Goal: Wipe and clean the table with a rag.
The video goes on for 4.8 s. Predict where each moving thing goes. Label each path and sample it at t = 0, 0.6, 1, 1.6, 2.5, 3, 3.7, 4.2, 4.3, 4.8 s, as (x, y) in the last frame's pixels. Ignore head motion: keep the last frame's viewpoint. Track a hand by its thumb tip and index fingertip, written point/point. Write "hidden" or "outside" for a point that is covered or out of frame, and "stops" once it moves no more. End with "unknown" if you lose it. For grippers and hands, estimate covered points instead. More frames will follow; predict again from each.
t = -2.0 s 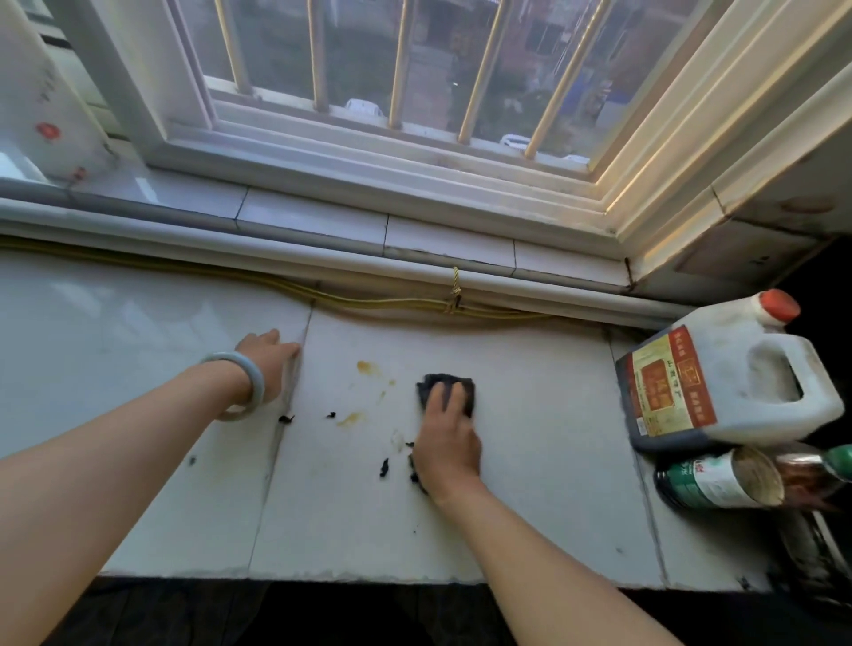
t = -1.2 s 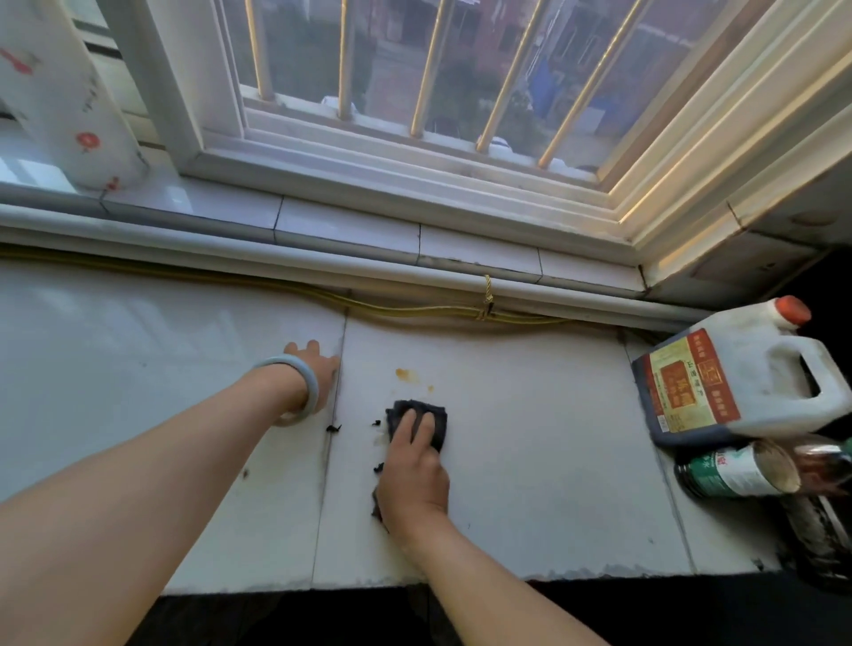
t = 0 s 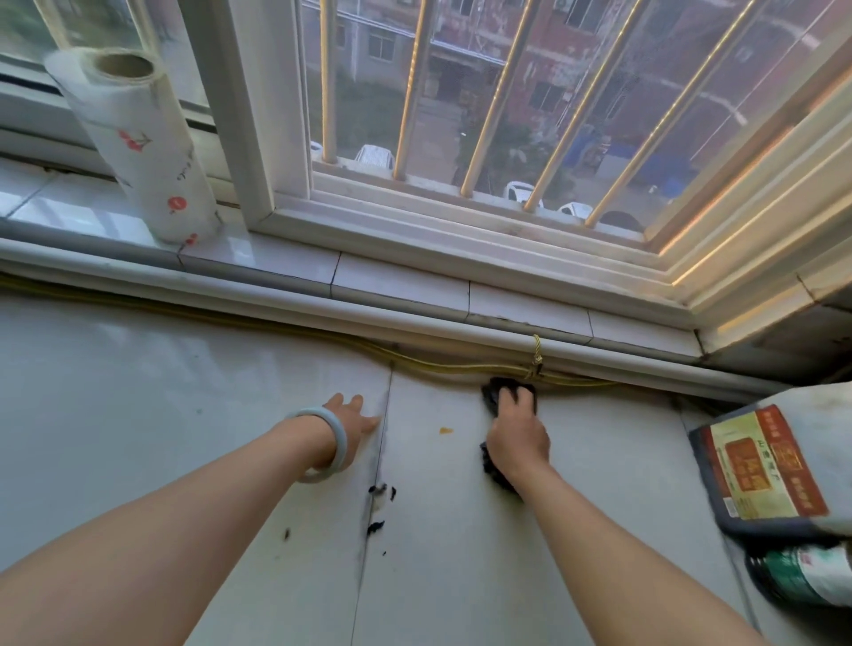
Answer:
dark gray striped rag: (503, 424) (537, 428) (394, 404) (468, 465) (282, 414) (504, 509) (440, 559) (360, 479) (319, 482) (222, 371)
left hand: (326, 440)/(378, 407) (329, 432)/(356, 415) (285, 412)/(312, 392) (258, 440)/(275, 407) (157, 458)/(191, 398) (299, 460)/(314, 421) (400, 521)/(415, 513) (138, 526)/(159, 506) (115, 521)/(135, 500) (56, 490)/(68, 475)
right hand: (507, 427)/(504, 397) (542, 421)/(545, 409) (394, 398)/(383, 367) (474, 468)/(462, 431) (301, 422)/(256, 398) (516, 494)/(486, 455) (445, 575)/(437, 512) (364, 497)/(354, 436) (326, 499)/(308, 439) (235, 372)/(222, 339)

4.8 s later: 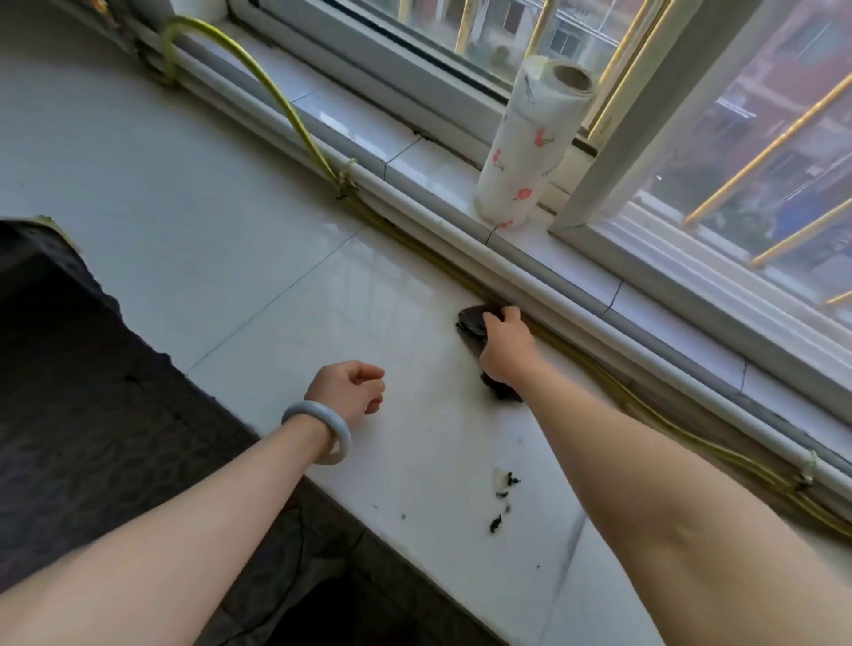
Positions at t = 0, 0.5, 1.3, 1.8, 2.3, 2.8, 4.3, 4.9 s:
dark gray striped rag: (482, 341) (418, 378) (489, 385) (484, 485) (492, 512) (474, 573) (323, 431) (263, 357)
small dark food scraps: (503, 495) (503, 495) (503, 495) hidden hidden hidden (234, 468) (187, 445)
left hand: (375, 383)/(381, 375) (341, 367)/(348, 357) (385, 408)/(386, 412) (411, 587)/(431, 624) (459, 566)/(485, 586) (434, 588)/(455, 587) (236, 454)/(252, 461) (181, 429)/(213, 427)
right hand: (496, 348)/(490, 314) (454, 371)/(414, 373) (527, 391)/(486, 369) (511, 514)/(474, 470) (526, 551)/(490, 489) (498, 608)/(473, 547) (308, 456)/(331, 396) (279, 389)/(287, 340)

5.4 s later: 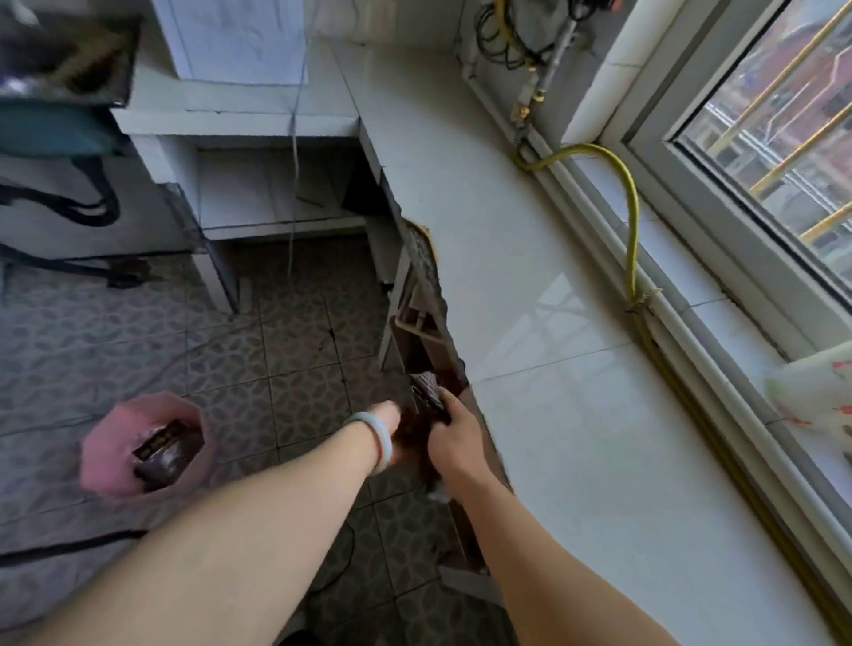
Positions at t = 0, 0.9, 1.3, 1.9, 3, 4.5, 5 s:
dark gray striped rag: (429, 405) (249, 417) (252, 380) (213, 362) (240, 239) (278, 169) (277, 169)
left hand: (405, 408)/(421, 415) (7, 456)/(14, 452) outside (8, 343)/(8, 370) (141, 152)/(163, 157) (194, 77)/(199, 79) (221, 90)/(228, 77)
right hand: (441, 428)/(438, 387) (144, 435)/(108, 414) (132, 380)/(111, 352) (56, 366)/(31, 338) (159, 149)/(160, 139) (252, 73)/(256, 76) (260, 96)/(253, 86)

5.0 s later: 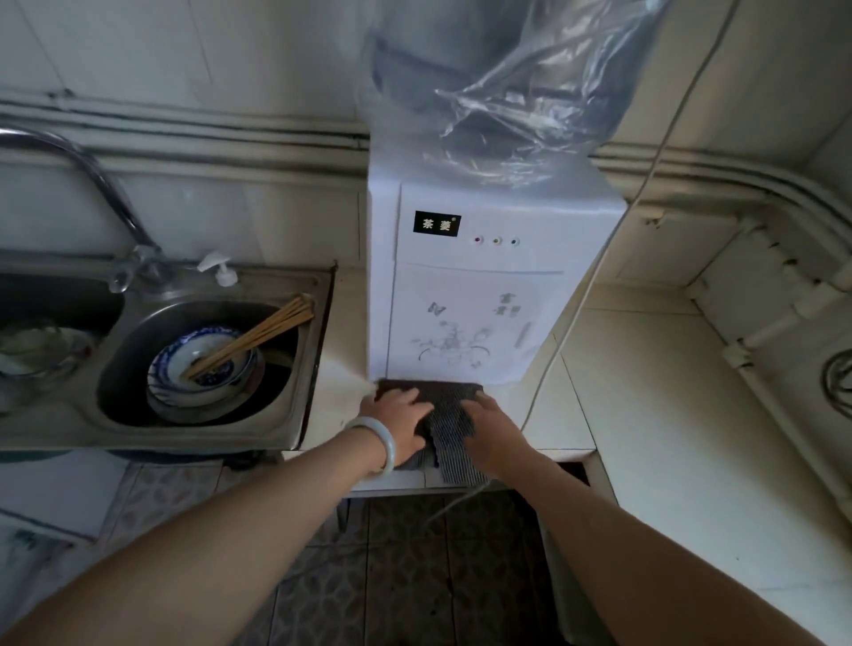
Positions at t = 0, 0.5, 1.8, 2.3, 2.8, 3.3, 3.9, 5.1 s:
dark gray striped rag: (439, 424) (434, 421) (396, 405) (396, 405) (396, 405) hidden hidden hidden
left hand: (423, 435)/(430, 400) (403, 447)/(427, 420) (624, 447)/(630, 451) (709, 491)/(710, 496) outside outside outside unknown
right hand: (471, 439)/(459, 405) (474, 461)/(452, 426) (750, 499)/(724, 493) outside outside outside unknown

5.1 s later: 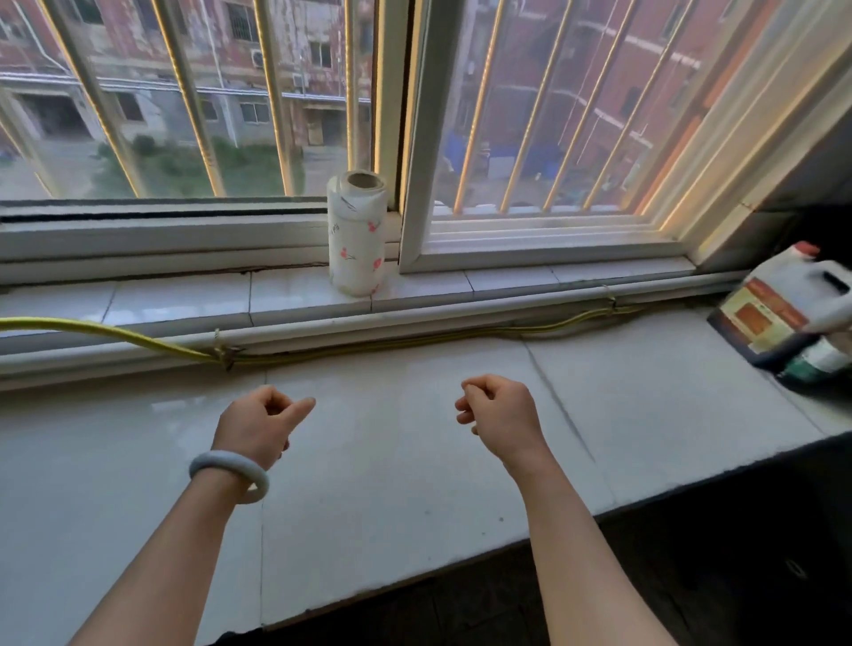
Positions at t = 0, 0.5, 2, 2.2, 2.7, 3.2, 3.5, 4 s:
left hand: (310, 398)/(295, 418) (378, 361)/(372, 393) (752, 370)/(740, 357) (766, 350)/(751, 338) (789, 327)/(769, 313) (829, 308)/(787, 302) outside/(790, 295) outside/(795, 297)
right hand: (474, 386)/(459, 390) (539, 372)/(524, 377) outside outside (835, 370)/(850, 362) (839, 365)/outside (840, 361)/outside (832, 364)/outside

